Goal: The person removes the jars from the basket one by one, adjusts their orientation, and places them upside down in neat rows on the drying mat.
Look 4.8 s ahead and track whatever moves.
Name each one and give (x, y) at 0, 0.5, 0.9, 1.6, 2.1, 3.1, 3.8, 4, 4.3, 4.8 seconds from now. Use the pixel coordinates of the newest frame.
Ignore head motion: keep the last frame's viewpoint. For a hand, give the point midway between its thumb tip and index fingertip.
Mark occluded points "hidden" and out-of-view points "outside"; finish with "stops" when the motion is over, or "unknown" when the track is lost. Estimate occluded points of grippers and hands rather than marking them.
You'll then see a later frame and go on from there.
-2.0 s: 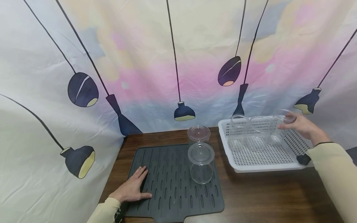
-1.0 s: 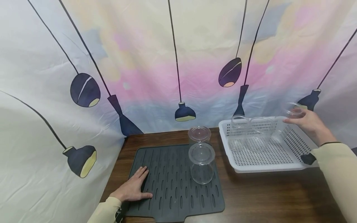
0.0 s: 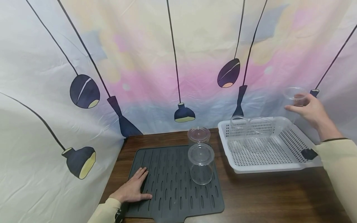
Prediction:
tall clear plastic jar: (289, 111) (287, 105) (281, 102) (267, 98) (258, 99) (243, 104) (231, 111) (227, 113) (222, 117) (215, 120)
right hand: (286, 101) (281, 97) (275, 94) (260, 92) (252, 92) (236, 99) (223, 108) (219, 111) (214, 115) (207, 121)

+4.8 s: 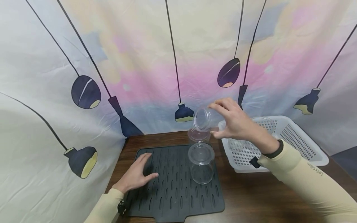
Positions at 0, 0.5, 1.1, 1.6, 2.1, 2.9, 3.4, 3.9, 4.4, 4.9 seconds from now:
tall clear plastic jar: (214, 120) (212, 123) (213, 125) (213, 126) (209, 128) (205, 131) (204, 132) (204, 132) (204, 130) (207, 128)
left hand: (150, 164) (163, 150) (176, 136) (182, 132) (190, 129) (194, 130) (194, 131) (194, 131) (192, 129) (191, 129)
right hand: (206, 121) (204, 123) (204, 125) (203, 127) (203, 129) (199, 132) (197, 133) (198, 132) (198, 130) (205, 121)

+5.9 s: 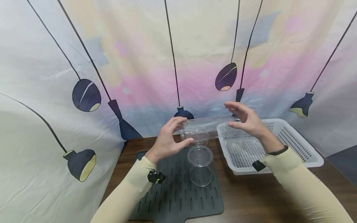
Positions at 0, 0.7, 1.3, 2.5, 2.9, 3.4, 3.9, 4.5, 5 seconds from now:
tall clear plastic jar: (209, 128) (208, 128) (208, 127) (210, 125) (213, 124) (213, 127) (212, 132) (213, 141) (213, 148)
left hand: (186, 130) (185, 130) (185, 130) (183, 130) (176, 133) (165, 140) (160, 149) (152, 160) (148, 166)
right hand: (224, 114) (226, 116) (224, 119) (226, 116) (229, 115) (230, 115) (230, 118) (230, 123) (228, 128)

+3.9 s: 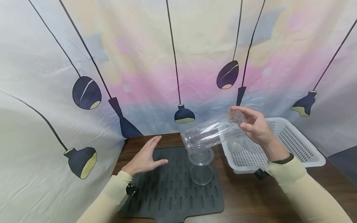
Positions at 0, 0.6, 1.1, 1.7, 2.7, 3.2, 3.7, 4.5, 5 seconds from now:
tall clear plastic jar: (213, 131) (214, 140) (214, 147) (212, 153) (212, 160) (210, 165) (209, 169) (209, 173) (208, 176)
left hand: (160, 148) (152, 158) (149, 164) (148, 169) (147, 175) (147, 177) (146, 180) stops
right hand: (231, 117) (231, 122) (229, 127) (225, 132) (219, 143) (213, 149) (208, 156) (205, 160) (201, 165)

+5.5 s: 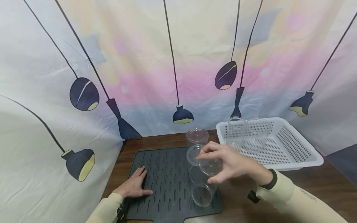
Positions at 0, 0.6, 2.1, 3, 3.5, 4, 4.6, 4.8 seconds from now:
tall clear plastic jar: (206, 181) (205, 184) (203, 186) stops
right hand: (197, 172) (195, 176) (191, 179) (190, 179) (189, 184) stops

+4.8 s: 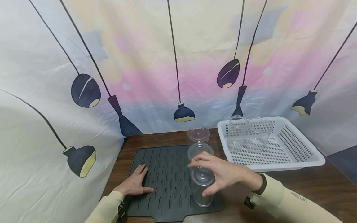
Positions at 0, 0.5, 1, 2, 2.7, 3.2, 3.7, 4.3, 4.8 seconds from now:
right hand: (190, 182) (190, 181) (191, 179) (203, 156) (217, 132) (225, 125) (232, 121) (236, 120) (238, 119)

